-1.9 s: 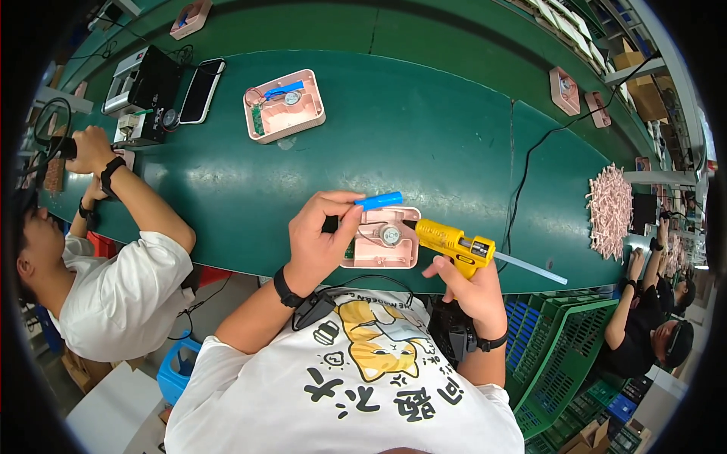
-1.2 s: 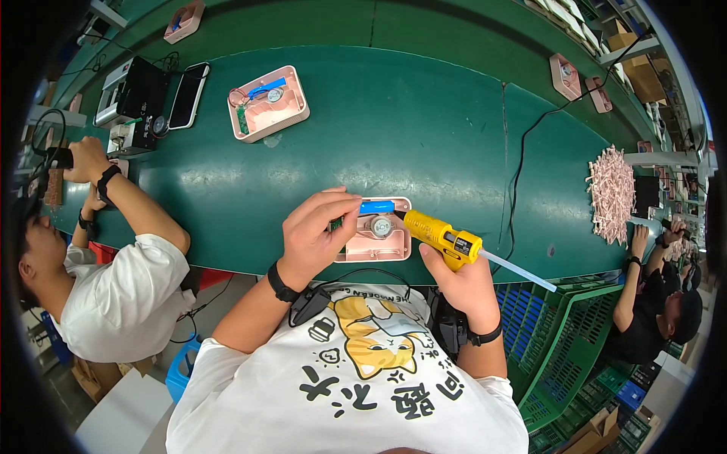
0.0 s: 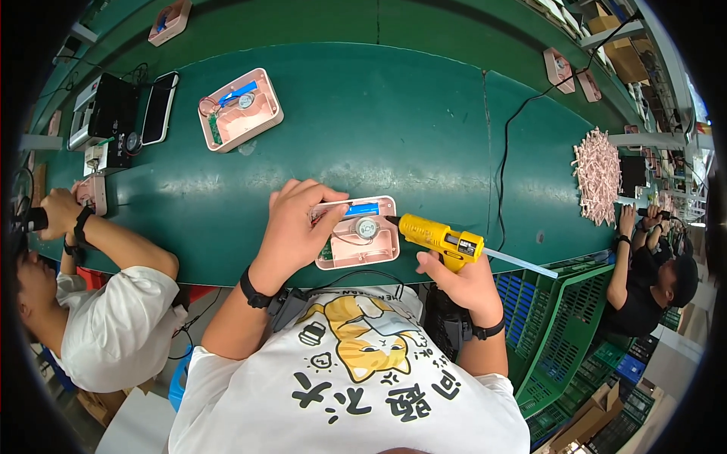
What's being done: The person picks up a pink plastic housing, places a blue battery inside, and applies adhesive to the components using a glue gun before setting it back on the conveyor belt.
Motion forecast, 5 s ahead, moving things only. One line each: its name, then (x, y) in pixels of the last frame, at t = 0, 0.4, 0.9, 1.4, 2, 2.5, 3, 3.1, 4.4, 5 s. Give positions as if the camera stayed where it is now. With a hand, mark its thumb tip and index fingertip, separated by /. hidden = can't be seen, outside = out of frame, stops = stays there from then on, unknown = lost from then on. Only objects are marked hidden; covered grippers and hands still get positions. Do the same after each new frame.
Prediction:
yellow hot glue gun: (441, 239) (435, 239) (408, 236) (412, 228) (481, 213) (482, 214) (482, 215) (477, 216) (418, 218) (435, 233)
pink plastic housing: (357, 233) (354, 234) (346, 232) (342, 232) (368, 100) (448, 4) stops
pink plastic housing: (241, 110) (241, 110) (241, 110) (241, 110) (241, 110) (291, 144) (355, 221) (350, 222) (357, 230) (357, 230)
blue cylindrical battery: (361, 210) (358, 210) (348, 211) (344, 210) (357, 88) (425, 2) stops
blue cylindrical battery: (237, 93) (237, 93) (237, 93) (237, 93) (237, 93) (287, 128) (361, 200) (354, 201) (348, 180) (361, 198)
left hand: (342, 211)/(341, 204) (342, 211)/(341, 204) (335, 264)/(334, 224) (328, 264)/(330, 233) (348, 173)/(330, 118) (293, 183)/(279, 116) (346, 204)/(337, 192) (342, 209)/(329, 200) (334, 200)/(319, 194) (353, 211)/(345, 198)
right hand: (418, 254)/(421, 248) (415, 256)/(421, 249) (391, 260)/(389, 250) (387, 252)/(395, 244) (467, 224)/(459, 218) (468, 226)/(464, 223) (469, 230)/(463, 224) (465, 233)/(460, 228) (400, 242)/(399, 233) (413, 250)/(421, 249)

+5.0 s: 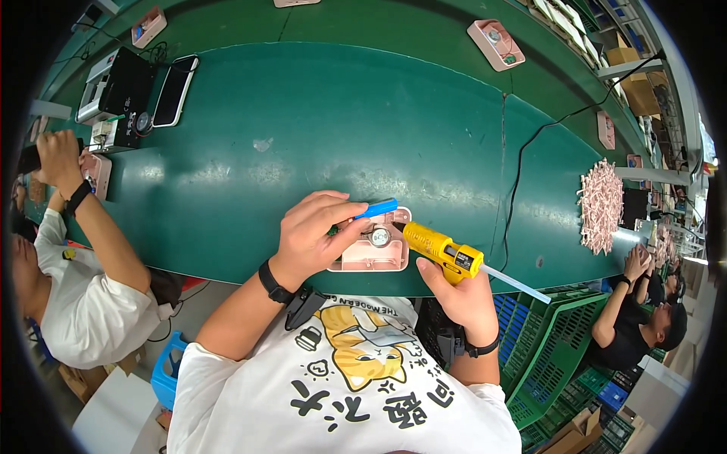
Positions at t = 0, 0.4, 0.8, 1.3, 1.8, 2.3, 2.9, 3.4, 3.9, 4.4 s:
yellow hot glue gun: (443, 250) (453, 252) (452, 244) (449, 252) (440, 258) (424, 254) (420, 250) (494, 241) stops
pink plastic housing: (369, 241) (369, 241) (369, 242) (370, 240) (374, 242) (375, 240) (360, 238) (396, 201) (585, 55) (585, 55)
pink plastic housing: (296, 2) (296, 2) (296, 2) (296, 2) (296, 2) (296, 2) (296, 2) (296, 2) outside (390, 216)
blue cylindrical battery: (376, 209) (376, 222) (378, 222) (377, 218) (377, 218) (374, 217) (375, 218) (375, 176) (493, 22) hidden
blue cylindrical battery: outside outside outside outside outside outside outside outside outside (434, 200)
left hand: (366, 221)/(361, 208) (368, 227)/(368, 215) (361, 227)/(360, 213) (355, 215)/(361, 206) (356, 216)/(361, 208) (344, 223)/(364, 199) (342, 229)/(367, 196) (342, 175)/(358, 157) (404, 25)/outside (350, 236)/(350, 218)
right hand: (420, 264)/(427, 264) (431, 267)/(431, 256) (432, 256)/(431, 237) (426, 273)/(432, 256) (418, 271)/(421, 263) (402, 277)/(408, 262) (397, 265)/(408, 260) (462, 253)/(458, 246) (477, 247)/(471, 244) (481, 251)/(474, 246)

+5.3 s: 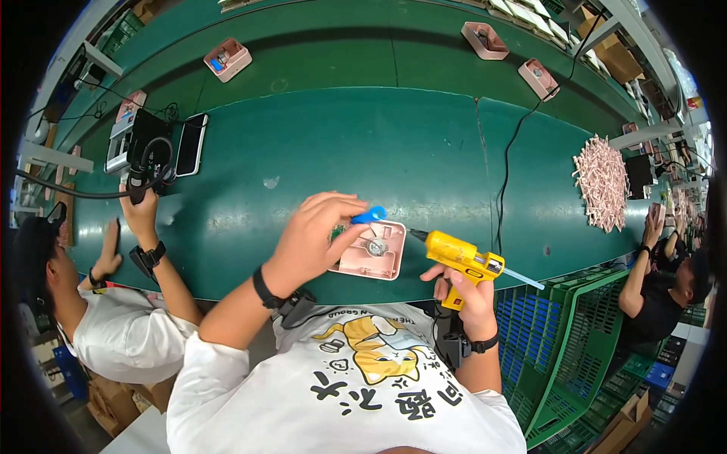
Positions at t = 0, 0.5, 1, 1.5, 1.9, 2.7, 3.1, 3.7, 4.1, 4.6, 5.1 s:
yellow hot glue gun: (461, 257) (395, 246) (439, 263) (434, 264) (441, 261) (441, 267) (438, 268) (409, 256) (414, 259) (452, 242) (483, 234)
pink plastic housing: (367, 249) (367, 249) (367, 249) (367, 249) (367, 249) (367, 251) (367, 251) (366, 252) (365, 251) (356, 247) (483, 55)
blue cylindrical battery: (368, 216) (332, 203) (363, 216) (373, 234) (377, 236) (376, 233) (376, 233) (368, 232) (366, 232) (357, 228) (470, 49)
left hand: (359, 230)/(355, 221) (336, 222)/(336, 201) (354, 222)/(360, 210) (366, 231)/(367, 222) (364, 227)/(360, 214) (360, 231)/(363, 223) (361, 232)/(365, 224) (344, 241)/(372, 220) (344, 242)/(372, 222) (324, 238)/(343, 220) (352, 95)/(350, 65)
right hand: (452, 270)/(443, 261) (386, 260)/(391, 251) (421, 274)/(424, 264) (416, 276)/(424, 269) (421, 280)/(424, 269) (421, 283)/(424, 275) (421, 280)/(427, 275) (393, 277)/(392, 262) (397, 279)/(403, 267) (431, 259)/(428, 252) (473, 245)/(465, 245)

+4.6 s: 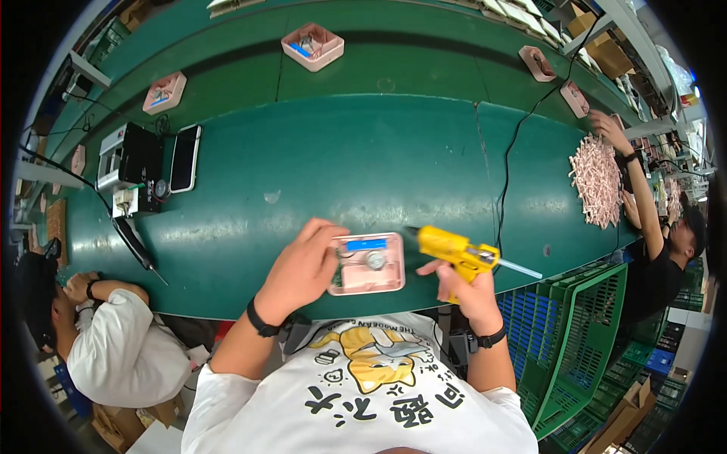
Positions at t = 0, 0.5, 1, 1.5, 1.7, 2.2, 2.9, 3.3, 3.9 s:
yellow hot glue gun: (457, 250) (486, 239) (479, 241) (488, 237) (488, 237) (470, 234) (430, 269) (403, 268) (447, 265)
pink plastic housing: (366, 263) (484, 61) stops
pink plastic housing: (312, 47) (312, 47) (332, 63) (376, 248) (378, 262) (380, 273) stops
blue cylindrical battery: (366, 244) (470, 54) stops
blue cylindrical battery: (300, 50) (300, 50) (324, 55) (382, 231) (386, 245) (373, 251) (359, 227) (360, 234) (374, 258)
left hand: (327, 252)/(346, 232) (347, 102)/(345, 71) (334, 84)/(313, 76) (353, 271)/(334, 249) (359, 261)/(347, 245) (352, 254)/(345, 248) (348, 250)/(341, 250) (349, 255)/(340, 255) (363, 260)/(352, 261)
right hand: (437, 268)/(433, 261) (476, 250)/(468, 250) (466, 249)/(459, 231) (482, 250)/(470, 247) (482, 249)/(470, 248) (461, 245)/(456, 223) (422, 287)/(413, 272) (395, 286)/(397, 271) (432, 282)/(433, 274)

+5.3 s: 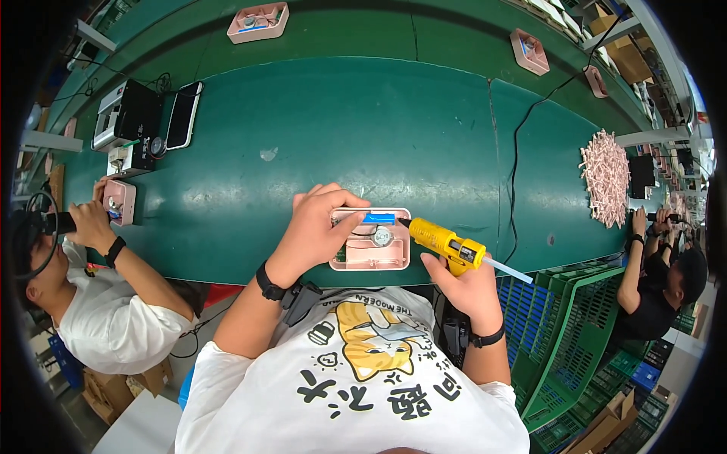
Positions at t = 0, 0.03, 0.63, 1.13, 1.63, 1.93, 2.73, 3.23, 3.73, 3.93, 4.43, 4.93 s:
yellow hot glue gun: (448, 244) (449, 246) (445, 248) (449, 247) (450, 247) (445, 250) (419, 238) (485, 221) stops
pink plastic housing: (370, 238) (371, 239) (370, 239) (366, 237) (358, 240) (350, 242) (341, 243) (331, 201) outside stops
pink plastic housing: (258, 22) (258, 22) (258, 22) (258, 22) (258, 22) (258, 22) (258, 22) (258, 22) (258, 22) outside (485, 66) (420, 65)
blue cylindrical battery: (378, 219) (379, 219) (376, 221) (365, 220) (350, 222) (340, 223) (333, 222) (323, 180) outside stops
blue cylindrical battery: (253, 30) (253, 30) (253, 30) (253, 30) (253, 30) (253, 30) (253, 30) (253, 30) (253, 30) (352, 5) (479, 83) (435, 79)
left hand: (360, 214)/(362, 207) (360, 215)/(363, 208) (360, 216)/(364, 208) (358, 215)/(363, 206) (359, 214)/(366, 206) (351, 222)/(365, 206) (345, 230)/(367, 206) (322, 181)/(336, 165) (344, 50)/(339, 29) (322, 41)/(316, 23) (388, 104)/(384, 89) (375, 112)/(363, 105)
right hand: (429, 262)/(432, 256) (428, 263)/(432, 256) (424, 261)/(429, 251) (429, 264)/(427, 249) (427, 260)/(432, 250) (421, 268)/(423, 249) (396, 260)/(403, 250) (470, 231)/(461, 220) (470, 228)/(462, 227) (465, 227)/(458, 227) (462, 229)/(455, 210) (464, 230)/(458, 228)

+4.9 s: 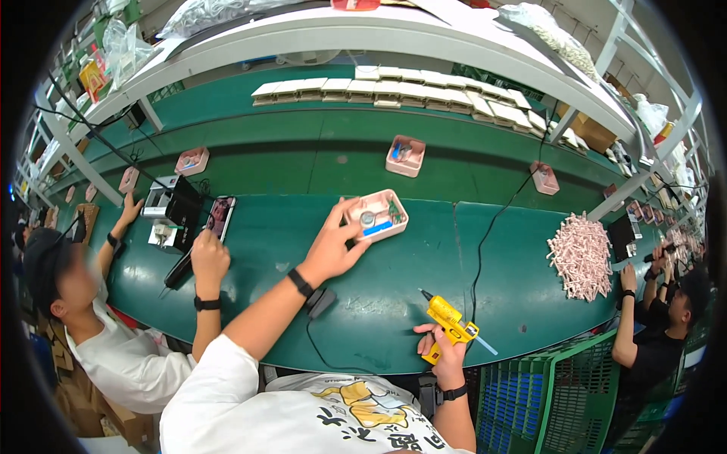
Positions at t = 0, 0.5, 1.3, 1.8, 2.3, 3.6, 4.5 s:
yellow hot glue gun: (451, 321) (455, 317) (454, 318) (446, 317) (430, 320) (415, 327) (415, 327)
pink plastic housing: (376, 217) (345, 297) (350, 314) (353, 326) stops
blue cylindrical battery: (377, 228) (361, 296) (354, 299) (352, 306) (350, 296) (349, 300) (359, 311)
left hand: (367, 240)/(358, 234) (334, 315)/(325, 296) (345, 303)/(335, 299) (342, 316)/(333, 309) (347, 314)/(334, 312) (345, 314)/(335, 309) (347, 315)/(343, 306)
right hand: (437, 328)/(434, 328) (443, 327)/(440, 328) (442, 327)/(439, 328) (438, 329)/(433, 327) (420, 334)/(413, 328) (399, 338)/(400, 330) (401, 339)/(400, 328)

